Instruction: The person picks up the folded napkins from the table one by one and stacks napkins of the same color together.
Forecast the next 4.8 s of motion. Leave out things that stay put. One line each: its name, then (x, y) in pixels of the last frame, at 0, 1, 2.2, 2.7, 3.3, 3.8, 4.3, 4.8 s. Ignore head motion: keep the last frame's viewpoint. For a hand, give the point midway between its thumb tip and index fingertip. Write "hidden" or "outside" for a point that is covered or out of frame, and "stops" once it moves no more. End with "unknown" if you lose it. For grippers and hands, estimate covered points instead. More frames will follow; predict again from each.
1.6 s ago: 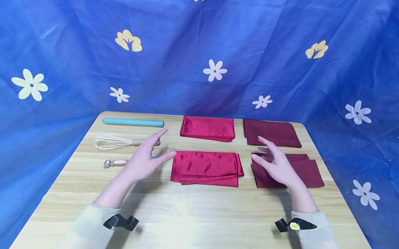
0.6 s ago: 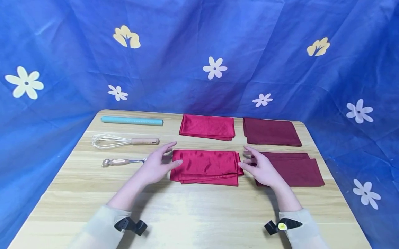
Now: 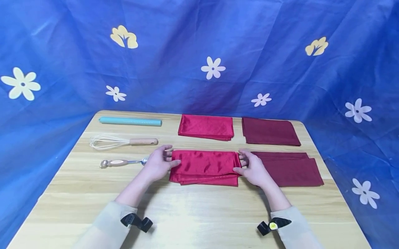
red satin napkin: (206, 167) (206, 169) (207, 172) (207, 173) (208, 170) (209, 164) (210, 151) (210, 140)
left hand: (165, 154) (170, 162) (169, 165) (169, 167) (169, 165) (169, 158) (170, 147) (171, 135)
right hand: (226, 160) (225, 161) (222, 165) (223, 166) (227, 163) (229, 157) (229, 146) (230, 135)

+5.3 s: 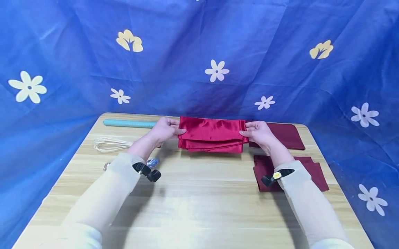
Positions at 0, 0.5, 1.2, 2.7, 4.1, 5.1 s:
red satin napkin: (212, 135) (210, 129) stops
left hand: (174, 129) (172, 122) (174, 121) (172, 124) (168, 124) (183, 133)
right hand: (231, 130) (227, 124) (225, 122) (224, 126) (233, 128) (246, 133)

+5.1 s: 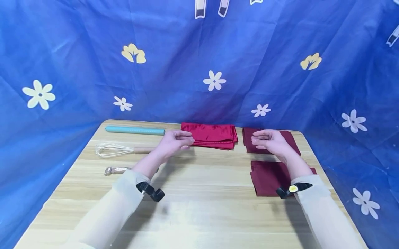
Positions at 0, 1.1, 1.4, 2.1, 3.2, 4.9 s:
left hand: (182, 138) (213, 158) (222, 164) (240, 174) (253, 174) (247, 169)
right hand: (243, 138) (288, 151) (296, 157) (304, 168) (300, 177) (302, 173)

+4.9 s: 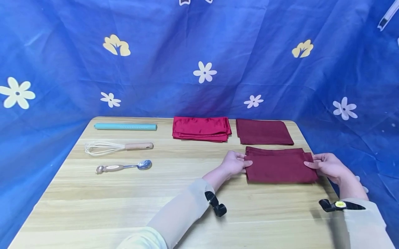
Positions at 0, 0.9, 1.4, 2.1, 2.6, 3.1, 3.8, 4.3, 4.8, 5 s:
dark maroon napkin: (281, 165) (276, 148) (272, 138) (266, 131) stops
left hand: (241, 161) (236, 143) (234, 135) (230, 128) stops
right hand: (295, 164) (292, 146) (287, 136) (280, 127) (280, 125) (278, 127) (280, 130) stops

